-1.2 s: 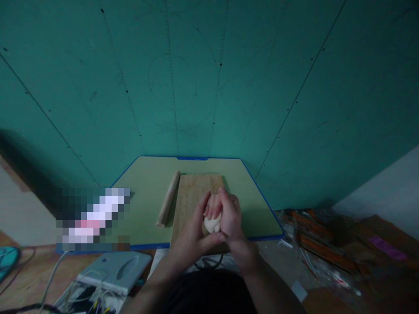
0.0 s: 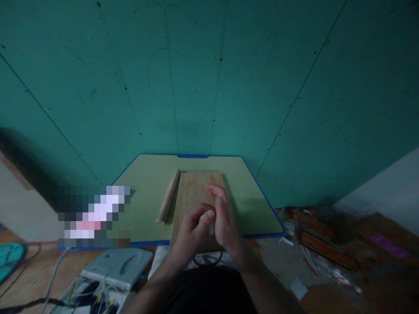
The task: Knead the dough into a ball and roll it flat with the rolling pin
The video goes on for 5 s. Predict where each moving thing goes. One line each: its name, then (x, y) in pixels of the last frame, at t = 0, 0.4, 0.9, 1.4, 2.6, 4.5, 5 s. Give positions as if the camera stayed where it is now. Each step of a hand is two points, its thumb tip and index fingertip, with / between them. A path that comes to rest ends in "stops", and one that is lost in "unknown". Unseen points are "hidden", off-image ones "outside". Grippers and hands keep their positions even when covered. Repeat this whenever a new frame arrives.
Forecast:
white dough lump: (212, 227) (201, 208) (203, 209) (208, 215) (205, 216) (207, 215) (207, 219)
left hand: (215, 211)/(216, 218) (190, 195)/(203, 198) (203, 207)/(203, 195) (208, 223)/(208, 210) (202, 219)/(200, 211) (204, 200)/(203, 210) (203, 198)/(196, 219)
right hand: (217, 198)/(206, 186) (200, 217)/(203, 192) (201, 215)/(197, 196) (209, 220)/(208, 194) (213, 217)/(208, 205) (218, 203)/(206, 213) (213, 202)/(210, 215)

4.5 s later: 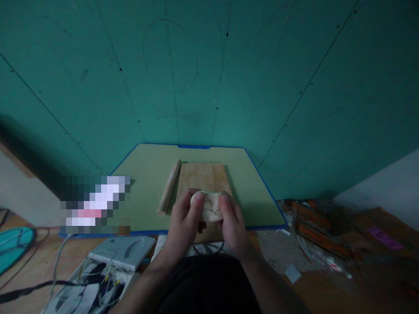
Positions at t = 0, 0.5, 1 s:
left hand: (207, 192)/(206, 202) (206, 190)/(199, 210) (215, 214)/(207, 216)
right hand: (221, 195)/(209, 204) (216, 194)/(212, 207) (224, 192)/(215, 193)

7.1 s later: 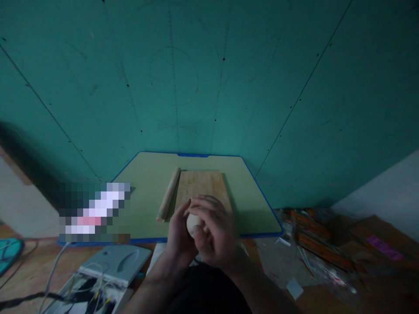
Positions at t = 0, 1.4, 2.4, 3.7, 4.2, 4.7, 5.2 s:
white dough lump: (194, 224) (204, 213) (210, 234) (215, 233) (215, 237) (212, 229) (214, 245)
left hand: (194, 200)/(202, 203) (204, 210)/(203, 204) (213, 230)/(213, 246) (216, 256)/(222, 226) (221, 255)/(218, 245) (217, 241)/(217, 217) (215, 237)/(218, 251)
right hand: (196, 227)/(187, 215) (200, 215)/(196, 199) (200, 286)/(193, 213) (207, 255)/(204, 211) (209, 247)/(202, 229) (217, 248)/(211, 209) (215, 235)/(215, 241)

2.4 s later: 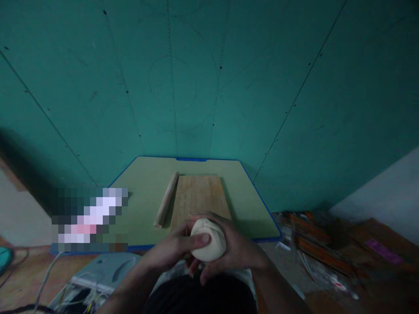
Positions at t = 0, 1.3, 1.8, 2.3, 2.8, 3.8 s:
white dough lump: (208, 240) (214, 239) (214, 243) (210, 235) (212, 251) (208, 241)
left hand: (211, 236)/(211, 253) (215, 263)/(221, 231) (220, 262)/(217, 252) (215, 248)/(216, 223) (214, 243)/(216, 257) (209, 237)/(211, 237)
right hand: (198, 295)/(192, 218) (205, 262)/(202, 216) (207, 254)/(200, 235) (215, 255)/(209, 215) (213, 241)/(213, 247) (213, 228)/(217, 239)

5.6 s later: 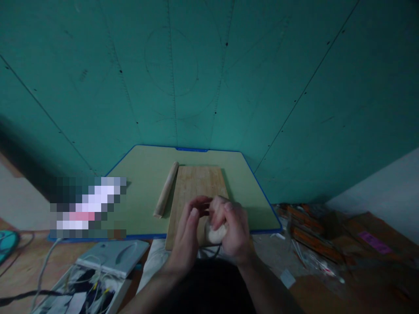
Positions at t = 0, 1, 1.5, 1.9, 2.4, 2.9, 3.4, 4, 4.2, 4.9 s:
white dough lump: (216, 230) (209, 220) (212, 224) (209, 220) (208, 222) (205, 223) (204, 230) (198, 230) (197, 230) (205, 234)
left hand: (198, 206)/(208, 200) (217, 231)/(210, 206) (216, 235)/(216, 211) (209, 222)/(212, 209) (209, 228)/(201, 218) (202, 225)/(200, 209) (209, 232)/(211, 224) (206, 224)/(209, 228) (202, 219)/(207, 227) (210, 235)/(213, 234)
right hand: (225, 203)/(215, 231) (220, 215)/(212, 199) (211, 215)/(204, 210) (212, 215)/(205, 199) (205, 230)/(198, 206) (204, 224)/(196, 209) (202, 225)/(195, 212) (202, 234)/(193, 213) (203, 228)/(203, 202) (204, 222)/(194, 216)

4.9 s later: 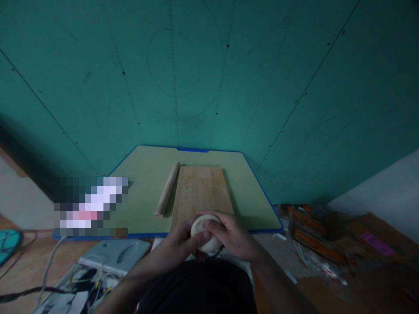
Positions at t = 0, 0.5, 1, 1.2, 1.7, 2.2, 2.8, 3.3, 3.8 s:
white dough lump: (207, 234) (201, 226) (206, 242) (210, 235) (211, 225) (211, 233) (208, 231) (205, 230) (194, 223)
left hand: (212, 235)/(215, 233) (206, 223)/(207, 232) (214, 242)/(212, 251) (211, 236)/(215, 242) (216, 243)/(207, 207) (219, 242)/(217, 221) (210, 231)/(218, 222) (208, 217)/(216, 219) (179, 192)/(198, 186)
right hand: (206, 222)/(196, 215) (205, 230)/(197, 212) (202, 266)/(194, 221) (205, 230)/(196, 220) (216, 223)/(203, 206) (209, 219)/(205, 220) (205, 226)/(193, 213) (208, 219)/(199, 200) (199, 199)/(193, 215)

